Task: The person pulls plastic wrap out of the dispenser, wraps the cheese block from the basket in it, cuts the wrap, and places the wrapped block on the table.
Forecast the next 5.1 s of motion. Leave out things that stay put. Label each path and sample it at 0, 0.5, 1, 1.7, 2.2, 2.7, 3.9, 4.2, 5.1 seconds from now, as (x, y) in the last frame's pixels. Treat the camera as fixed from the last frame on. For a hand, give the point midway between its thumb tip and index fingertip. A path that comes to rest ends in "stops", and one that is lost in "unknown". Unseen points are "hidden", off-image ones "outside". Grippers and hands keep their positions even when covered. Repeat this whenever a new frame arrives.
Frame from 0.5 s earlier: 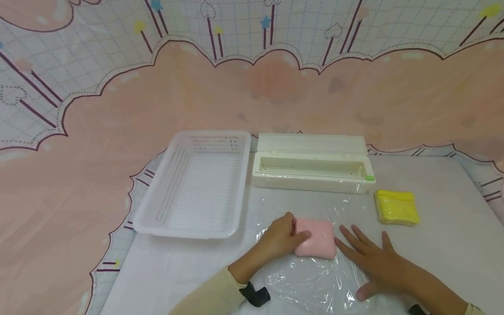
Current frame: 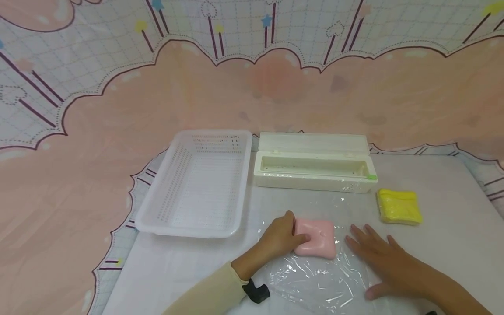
pink cheese block: (315, 238) (315, 236) (315, 236) (315, 236) (315, 236) (316, 238) (314, 236) (315, 226) (314, 199)
clear plastic wrap sheet: (314, 253) (314, 253) (315, 250) (317, 228) (317, 225) (317, 225) (315, 223) (315, 218) (314, 199)
left hand: (296, 234) (286, 263) (272, 285) (275, 231) (280, 229) (298, 244) (297, 239) (295, 225) (295, 191)
right hand: (347, 265) (354, 306) (351, 305) (353, 243) (346, 227) (321, 250) (320, 244) (320, 223) (320, 190)

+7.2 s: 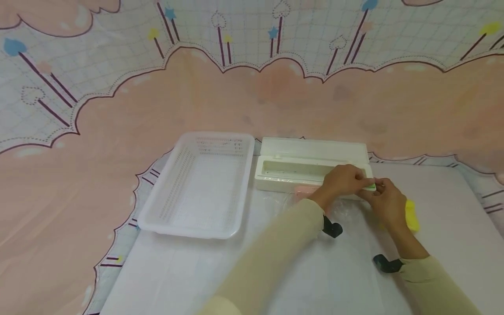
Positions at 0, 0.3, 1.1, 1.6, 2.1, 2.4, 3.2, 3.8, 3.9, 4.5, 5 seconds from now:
green slide cutter: (371, 186) hidden hidden hidden hidden hidden (294, 179) (273, 176) (266, 175) stops
left hand: (361, 185) (360, 185) (344, 180) (334, 179) (337, 178) (337, 184) (282, 170) (263, 170) (261, 171) (255, 171) (290, 186)

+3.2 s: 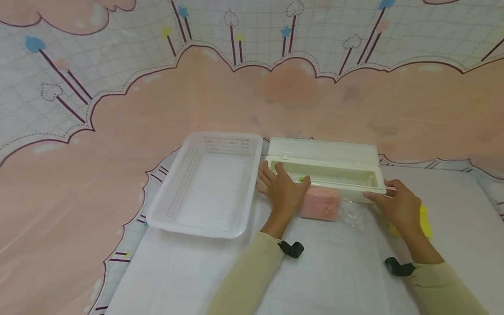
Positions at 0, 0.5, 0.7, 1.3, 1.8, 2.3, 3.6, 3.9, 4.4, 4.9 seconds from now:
pink cheese block: (320, 203) (320, 203) (320, 203) (320, 203) (320, 203) (319, 204) (324, 236) (322, 237) stops
clear plastic wrap sheet: (325, 206) (325, 206) (325, 206) (325, 206) (325, 206) (320, 204) (319, 246) stops
green slide cutter: (302, 179) (281, 176) (274, 175) stops
left hand: (291, 170) (271, 170) (269, 171) (263, 170) (298, 186) (307, 194) (301, 231) (294, 218) (300, 219) (300, 223)
right hand: (369, 188) (369, 188) (369, 188) (368, 188) (369, 187) (367, 185) (331, 212) (338, 221) (330, 223) (326, 221)

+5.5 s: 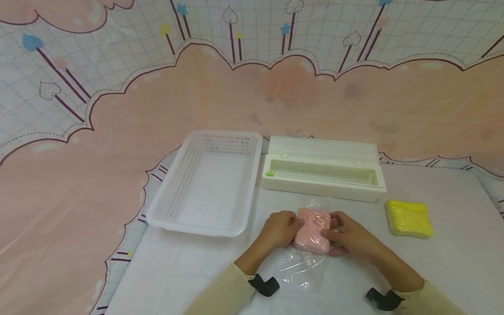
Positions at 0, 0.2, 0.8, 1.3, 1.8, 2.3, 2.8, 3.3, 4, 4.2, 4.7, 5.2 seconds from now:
clear plastic wrap sheet: (310, 242) (309, 241) (314, 237) (313, 230) (314, 226) stops
left hand: (295, 226) (293, 224) (293, 244) (298, 243) (303, 238) (301, 228) (297, 233) (297, 240) (299, 235) (300, 237) (301, 230) (298, 220)
right hand: (318, 225) (318, 224) (324, 239) (320, 243) (314, 246) (315, 230) (316, 248) (315, 250) (317, 246) (319, 243) (326, 238) (328, 238)

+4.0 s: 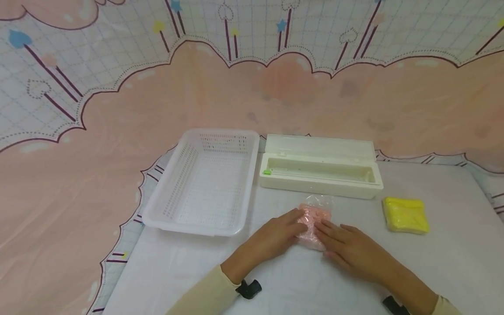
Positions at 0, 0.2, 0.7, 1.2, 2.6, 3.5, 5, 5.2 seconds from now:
clear plastic wrap sheet: (314, 223) (313, 222) (314, 222) (312, 224) (309, 226) (308, 231) stops
left hand: (297, 233) (298, 235) (299, 229) (295, 219) (289, 220) (289, 230) (302, 235) (301, 238)
right hand: (315, 244) (317, 241) (324, 236) (326, 235) (325, 234) (324, 235) (308, 242) (308, 240)

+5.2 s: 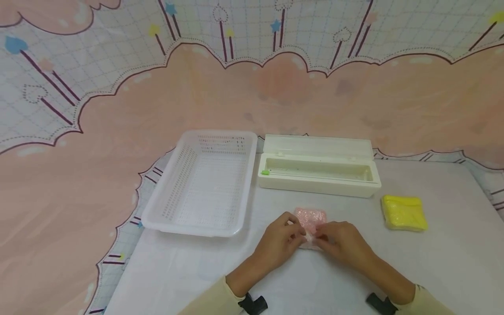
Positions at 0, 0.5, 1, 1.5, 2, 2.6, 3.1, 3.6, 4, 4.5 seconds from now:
pink cheese block: (310, 227) (311, 228) (312, 238) (310, 251) (315, 245) (333, 240) (358, 251) (367, 217) (363, 210) hidden
clear plastic wrap sheet: (310, 229) (311, 228) (312, 238) (310, 251) (315, 245) (333, 240) (358, 251) (367, 217) (363, 210) hidden
left hand: (300, 238) (294, 241) (295, 240) (299, 246) (303, 234) (318, 226) (348, 232) (342, 214) (341, 204) unknown
right hand: (308, 239) (313, 248) (313, 253) (312, 242) (315, 233) (338, 229) (364, 234) (380, 210) (377, 207) unknown

